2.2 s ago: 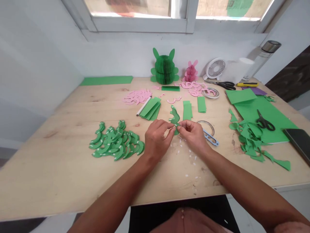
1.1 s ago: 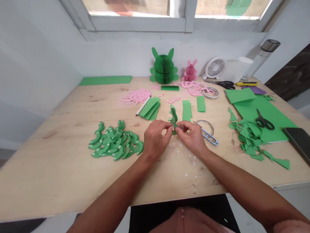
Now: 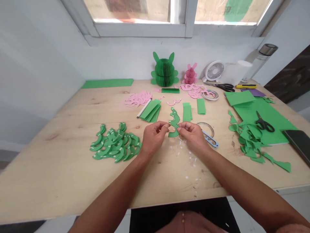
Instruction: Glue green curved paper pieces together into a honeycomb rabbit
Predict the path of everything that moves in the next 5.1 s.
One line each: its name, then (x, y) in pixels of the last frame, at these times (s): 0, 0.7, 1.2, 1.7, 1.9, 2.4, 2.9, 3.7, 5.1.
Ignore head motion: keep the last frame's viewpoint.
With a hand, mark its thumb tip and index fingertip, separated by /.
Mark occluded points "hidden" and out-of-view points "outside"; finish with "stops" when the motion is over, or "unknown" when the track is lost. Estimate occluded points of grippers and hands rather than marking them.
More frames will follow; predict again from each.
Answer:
green curved paper piece stack: (174, 122) (174, 125) (173, 126) (174, 129) (175, 132) (176, 131) (178, 129) (178, 130) (180, 128)
green curved paper piece with tape dots: hidden hidden hidden hidden hidden hidden hidden (112, 138) (179, 127)
left hand: (169, 125)/(171, 128) (173, 128)/(171, 130) (171, 128)/(170, 129) (173, 130)/(173, 132) (173, 130)/(172, 132) (174, 130)/(173, 131) (161, 121)/(163, 121) (119, 142)/(117, 141) (173, 141)/(175, 130)
right hand: (176, 128)/(177, 129) (173, 130)/(177, 133) (175, 129)/(175, 131) (177, 125)/(178, 131) (177, 126)/(179, 132) (177, 126)/(179, 130) (180, 124)/(182, 130) (180, 127)/(182, 133) (185, 122)/(184, 127)

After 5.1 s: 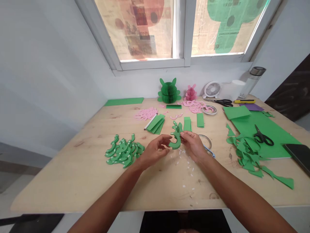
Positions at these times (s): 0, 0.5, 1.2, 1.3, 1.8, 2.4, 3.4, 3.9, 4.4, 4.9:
green curved paper piece with tape dots: (176, 137) (174, 138) (164, 134) (165, 136) (173, 141) stops
left hand: (171, 149)/(173, 140) (173, 139)/(173, 140) (162, 135)/(162, 136) (163, 136)/(162, 138) (171, 143)/(170, 145) stops
right hand: (180, 133)/(180, 137) (179, 134)/(179, 137) (177, 134)/(179, 138) (177, 135)/(178, 139) (175, 138)/(175, 140) stops

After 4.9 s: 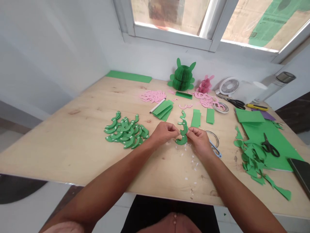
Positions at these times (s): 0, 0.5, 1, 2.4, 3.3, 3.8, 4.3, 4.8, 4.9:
green curved paper piece stack: (184, 133) (184, 133) (184, 133) (184, 126) stops
green curved paper piece with tape dots: (184, 133) (184, 133) (184, 133) (184, 126) stops
left hand: (181, 134)/(178, 137) (182, 133)/(179, 135) (183, 134)/(181, 134) (183, 128)/(180, 128) (185, 130)/(180, 129) (183, 129)/(180, 129) (182, 128)/(179, 128) stops

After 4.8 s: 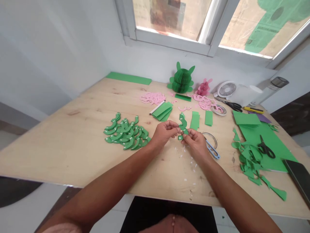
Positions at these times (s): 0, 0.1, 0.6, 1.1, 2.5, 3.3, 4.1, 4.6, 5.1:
green curved paper piece stack: (183, 127) (183, 127) (183, 127) (182, 126) (182, 126) (183, 126) (183, 128) (185, 132) (186, 137)
green curved paper piece with tape dots: (183, 127) (183, 127) (183, 127) (182, 126) (182, 126) (183, 126) (183, 128) (185, 132) (186, 137)
left hand: (182, 130)/(179, 128) (182, 130)/(179, 128) (182, 129)/(180, 128) (182, 129)/(180, 128) (180, 127)/(179, 127) (181, 128)/(179, 128) (183, 130)/(181, 129) (185, 133)/(183, 135) (187, 138)/(186, 140)
right hand: (182, 134)/(182, 135) (181, 134)/(182, 135) (181, 134)/(182, 135) (181, 135)/(181, 135) (179, 137)/(180, 138) (179, 138)/(179, 141) (184, 133)/(183, 136) (185, 132)/(184, 132) (187, 131)/(186, 132)

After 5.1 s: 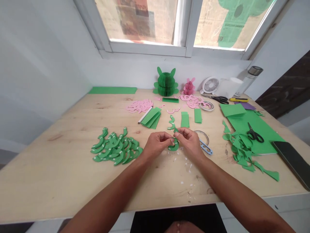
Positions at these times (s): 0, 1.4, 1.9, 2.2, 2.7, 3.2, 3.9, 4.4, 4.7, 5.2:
green curved paper piece stack: (175, 140) (176, 141) (176, 142) (177, 142) (175, 144) (176, 145) (176, 146) (178, 143) (177, 139) (176, 139)
green curved paper piece with tape dots: (175, 140) (176, 141) (176, 142) (177, 142) (175, 144) (176, 145) (176, 146) (178, 143) (177, 139) (176, 139)
right hand: (175, 133)/(175, 134) (178, 131)/(173, 131) (178, 130)/(174, 131) (179, 130)/(174, 131) (175, 132)/(170, 134) (175, 133)/(170, 134) (174, 134)/(170, 137) (178, 130)/(174, 130) (180, 128)/(175, 129) (176, 132)/(175, 133)

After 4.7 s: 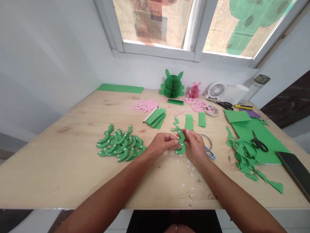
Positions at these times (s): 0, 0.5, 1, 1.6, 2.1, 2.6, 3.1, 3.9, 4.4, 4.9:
green curved paper piece stack: (181, 141) (181, 141) (181, 143) (181, 143) (181, 143) (180, 143) (181, 143) (181, 145) (180, 142) (176, 138)
green curved paper piece with tape dots: (181, 141) (181, 141) (181, 143) (181, 143) (181, 143) (180, 143) (181, 143) (181, 145) (180, 142) (176, 138)
left hand: (181, 141)/(179, 144) (181, 141)/(180, 145) (181, 144)/(180, 145) (181, 144)/(179, 146) (181, 143)/(180, 145) (179, 142)/(177, 146) (180, 143)/(178, 145) (180, 139)/(180, 139) (178, 137)/(177, 138) (172, 131)/(171, 131)
right hand: (185, 130)/(180, 131) (181, 134)/(180, 135) (182, 133)/(182, 135) (182, 133)/(182, 134) (183, 134)/(182, 135) (182, 133)/(182, 135) (183, 132)/(180, 133) (182, 134)/(176, 134) stops

